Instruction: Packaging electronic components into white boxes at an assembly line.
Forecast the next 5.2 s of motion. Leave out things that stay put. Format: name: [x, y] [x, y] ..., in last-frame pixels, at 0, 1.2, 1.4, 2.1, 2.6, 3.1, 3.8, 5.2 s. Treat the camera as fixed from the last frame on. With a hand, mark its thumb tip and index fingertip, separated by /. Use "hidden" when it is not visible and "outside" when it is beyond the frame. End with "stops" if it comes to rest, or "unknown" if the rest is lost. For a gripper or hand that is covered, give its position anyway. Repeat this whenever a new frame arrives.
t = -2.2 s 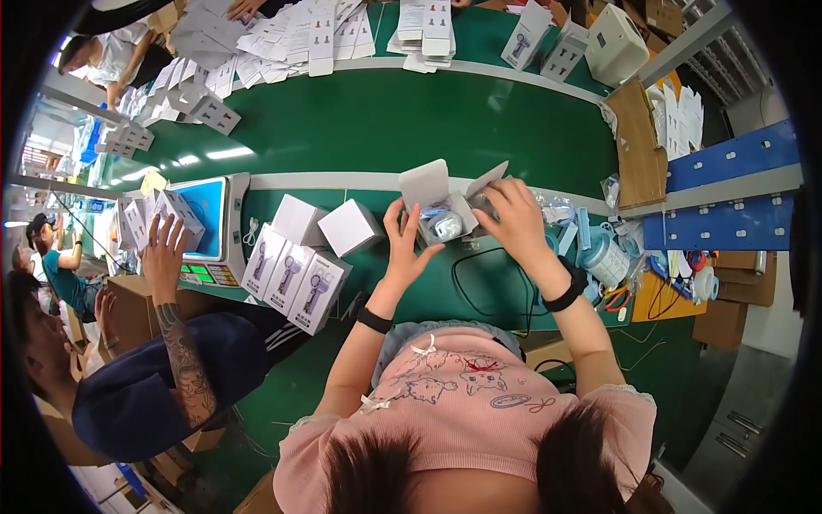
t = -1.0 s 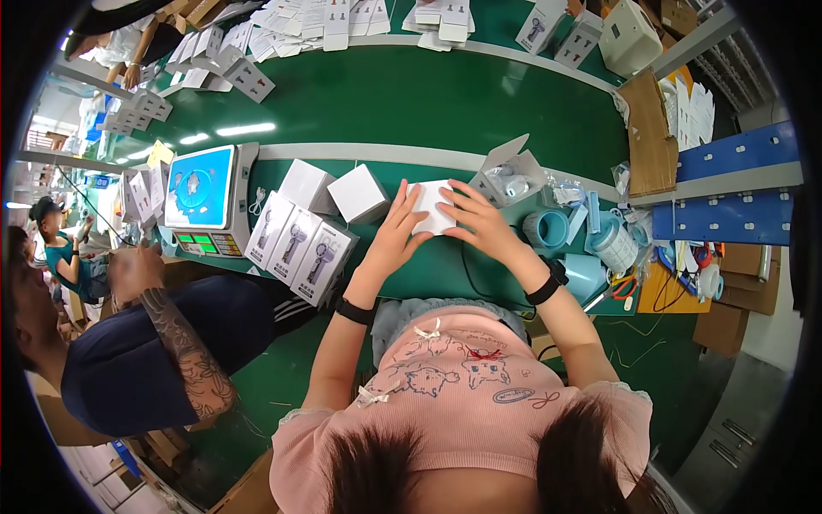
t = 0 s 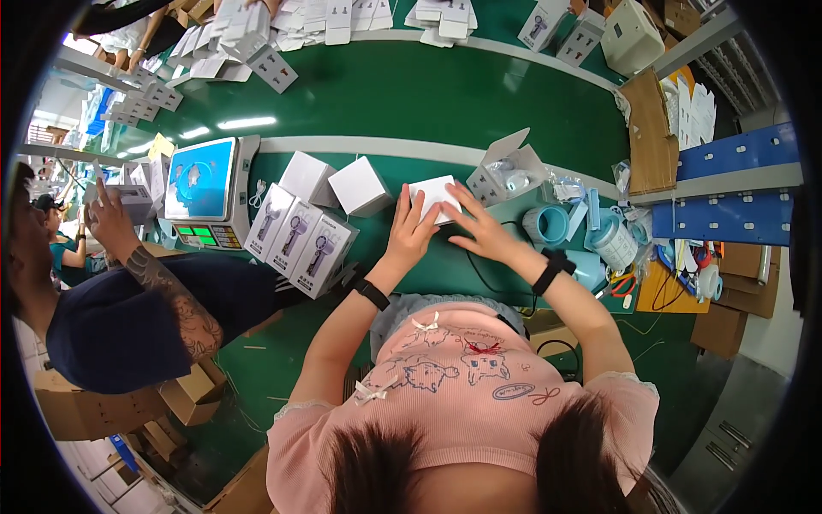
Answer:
white product box: [434, 199] [403, 159] stops
white product box: [507, 171] [499, 182] [493, 182] stops
left hand: [434, 226]/[436, 206] [485, 211]/[462, 169] [477, 214]/[474, 182] [480, 194]/[458, 152] [483, 200]/[480, 174] [479, 211]/[484, 180] [477, 171]/[481, 152] [482, 208]/[489, 180]
right hand: [451, 235]/[443, 202] [525, 189]/[521, 175] [502, 200]/[498, 182] [489, 199]/[507, 169] [502, 208]/[508, 179] [507, 212]/[510, 178] [489, 213]/[487, 195] [500, 203]/[496, 183]

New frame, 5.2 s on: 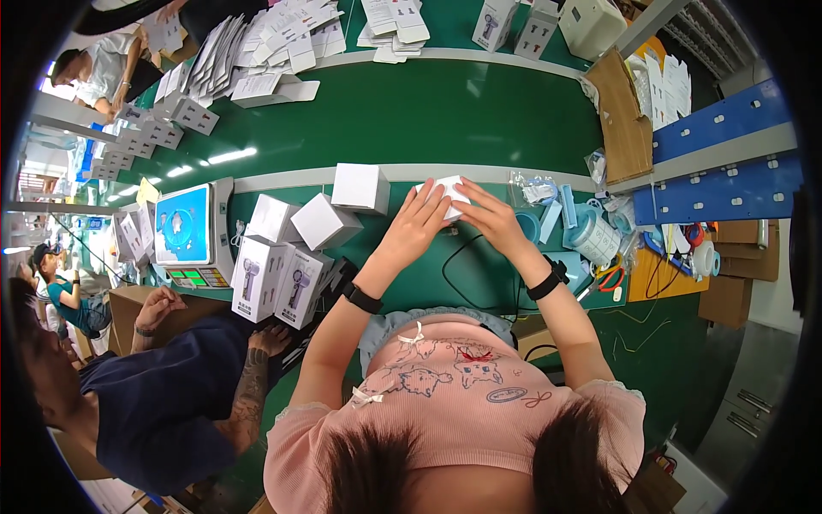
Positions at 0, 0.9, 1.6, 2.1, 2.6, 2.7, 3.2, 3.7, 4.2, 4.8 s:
white product box: [446, 199] [451, 202] [387, 266] [380, 266] [346, 281] [348, 280] [339, 278] [329, 269] stops
white box with handwriting: [270, 89] [270, 89] [279, 82] [325, 67] [302, 24] [293, 13] [308, 47] [335, 104] stops
white product box: [195, 116] [195, 116] [195, 116] [195, 116] [195, 116] [195, 116] [199, 105] [270, 125] [427, 216] [421, 219]
left hand: [445, 225]/[447, 197] [448, 224]/[453, 206] [398, 301]/[398, 287] [394, 296]/[394, 274] [357, 306]/[358, 288] [364, 304]/[364, 286] [360, 306]/[360, 284] [385, 291]/[364, 271] [446, 246]/[388, 190] [408, 226]/[386, 199]
right hand: [462, 219]/[453, 200] [465, 217]/[476, 173] [338, 103]/[335, 87] [368, 71]/[367, 64] [337, 21]/[343, 9] [323, 17]/[329, 7] [244, 89]/[239, 87] [398, 47]/[385, 37] [456, 232]/[453, 225] [447, 208]/[435, 192]

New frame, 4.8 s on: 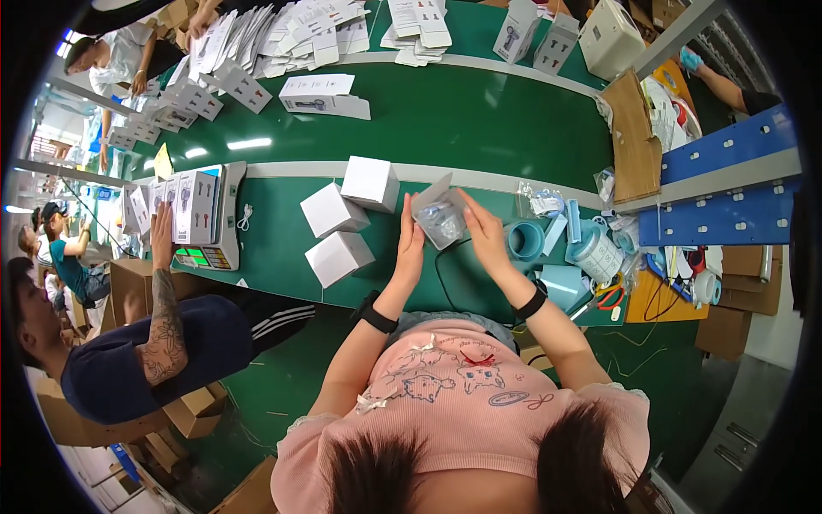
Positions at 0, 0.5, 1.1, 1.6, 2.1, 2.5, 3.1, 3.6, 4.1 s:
white product box: [441, 217] [450, 227] [449, 222] [450, 229] [452, 222] [451, 211] [247, 199] [254, 198] [256, 199]
white product box: [242, 86] [242, 86] [242, 86] [242, 86] [242, 86] [242, 86] [309, 76] [310, 47] [471, 185]
left hand: [423, 226]/[404, 196] [444, 232]/[438, 205] [446, 251]/[448, 223] [450, 257]/[454, 231] [453, 255]/[459, 241] [454, 258]/[447, 237] [276, 215]/[242, 206] [275, 214]/[260, 208] [261, 210]/[256, 209]
right hand: [465, 212]/[454, 195] [460, 228]/[467, 209] [469, 239]/[452, 222] [474, 243]/[457, 233] [472, 239]/[465, 206] [475, 239]/[457, 189] [322, 66]/[308, 57] [334, 10]/[329, 3] [499, 167]/[505, 151]

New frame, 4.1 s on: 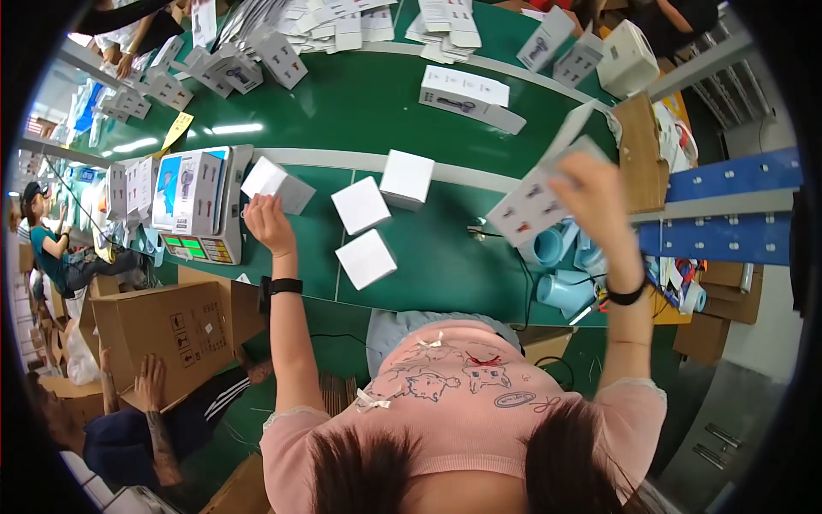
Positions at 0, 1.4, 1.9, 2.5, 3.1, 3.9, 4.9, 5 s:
white product box: [366, 260] [366, 260] [366, 260] [366, 260] [366, 260] [366, 260] [351, 215] [348, 211]
white product box: [361, 206] [361, 206] [361, 206] [361, 206] [361, 206] [361, 206] [340, 168] [335, 163]
white product box: [539, 199] [474, 232] [480, 238] [477, 235] [480, 232] [285, 260] stops
white product box: [280, 57] [280, 57] [280, 57] [280, 57] [280, 57] [387, 55] [419, 254] [413, 255]
left hand: [276, 199]/[272, 197] [471, 250]/[471, 228] [475, 269]/[476, 244] [470, 258]/[480, 238] [473, 255]/[484, 239] [295, 273]/[270, 265] [379, 229]/[335, 214] [376, 225]/[333, 212]
right hand: [554, 183]/[561, 169] [479, 253]/[480, 232] [495, 263]/[484, 238] [496, 255]/[486, 244] [492, 255]/[503, 217] [387, 59]/[400, 25] [419, 277]/[448, 236] [417, 283]/[446, 236]

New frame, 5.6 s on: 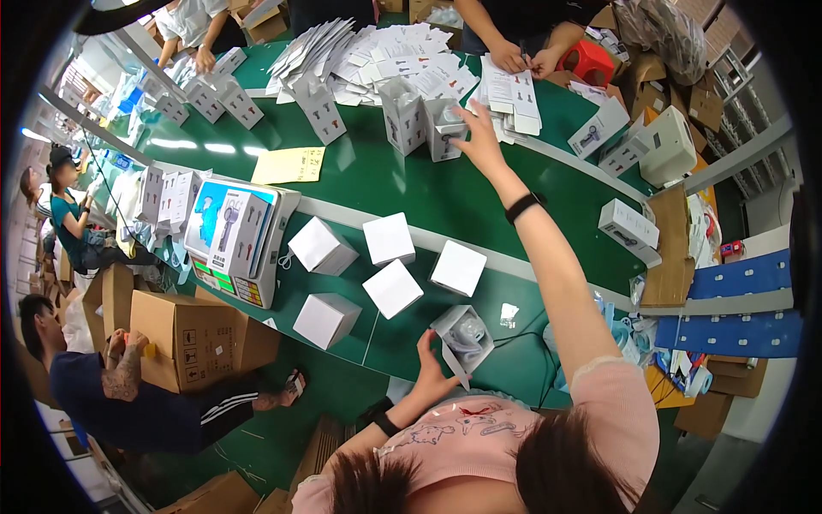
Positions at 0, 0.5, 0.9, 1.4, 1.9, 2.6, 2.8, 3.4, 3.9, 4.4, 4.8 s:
white product box: [462, 338] [457, 338] [478, 336] [468, 319] [476, 348] [481, 331] [480, 330] [411, 322] [418, 324] stops
white product box: [444, 130] [537, 256] [545, 277] [539, 266] [539, 266] [539, 266] [539, 266] [539, 266] [539, 266] [550, 271] [505, 269]
white product box: [403, 120] [403, 120] [403, 120] [403, 120] [480, 146] [544, 401] [529, 364] [525, 344] [463, 339] [461, 352] [453, 347]
left hand: [460, 363]/[438, 332] [466, 349]/[450, 309] [469, 350]/[455, 305] [450, 345]/[443, 308] [480, 375]/[448, 331] [472, 346]/[446, 297] [469, 345]/[459, 309] [426, 340]/[401, 322] [476, 358]/[438, 320] [468, 366]/[432, 330] [458, 364]/[421, 329]
right hand: [464, 139]/[463, 112] [573, 238]/[568, 229] [571, 304]/[572, 296] [536, 206]/[524, 167] [494, 111]/[484, 104] [552, 364]/[550, 360] [529, 338]/[526, 330] [514, 349]/[511, 341] [530, 316]/[540, 295] [534, 280]/[572, 235] [483, 289]/[523, 235]

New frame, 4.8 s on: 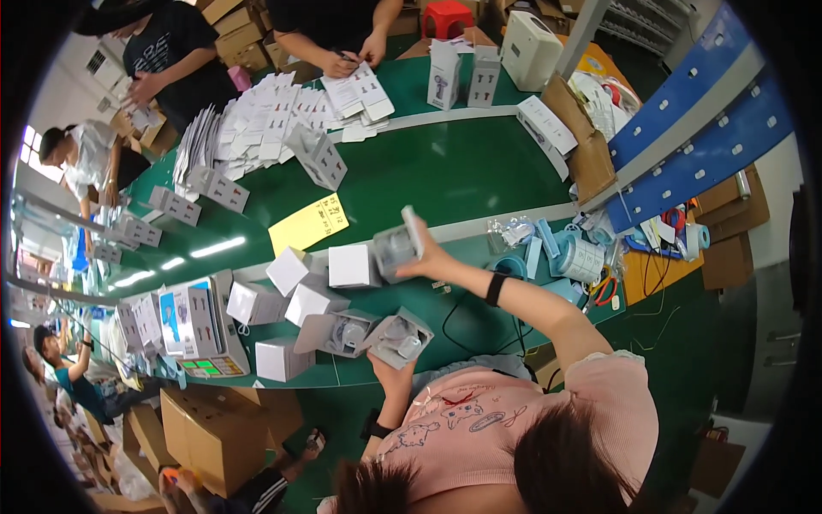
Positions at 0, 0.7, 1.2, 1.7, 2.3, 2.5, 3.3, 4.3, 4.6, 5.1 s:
white box with handwriting: [546, 130] [541, 126] [537, 110] [512, 85] [514, 111] stops
white product box: [399, 339] [391, 349] [393, 341] [394, 352] [400, 354] [399, 350] [403, 319] [364, 332] [337, 340] [328, 342]
white product box: [317, 158] [317, 158] [317, 158] [317, 158] [317, 158] [382, 146] [664, 425] [419, 303] [391, 328] [382, 335]
left hand: [420, 351]/[372, 336] [410, 364]/[384, 352] [409, 362]/[390, 345] [407, 374]/[388, 364] [413, 376]/[388, 359] [411, 365]/[384, 352] [435, 384]/[418, 353] [403, 344]/[353, 336] [368, 353]/[345, 339] [390, 374]/[366, 366]
right hand: [399, 276]/[409, 209] [545, 159]/[544, 159] [557, 121]/[558, 120] [507, 107]/[509, 107] [394, 154]/[403, 103] [377, 145]/[394, 109] [715, 414]/[732, 340] [424, 334]/[424, 291] [401, 347]/[401, 304] [422, 283]/[422, 240]

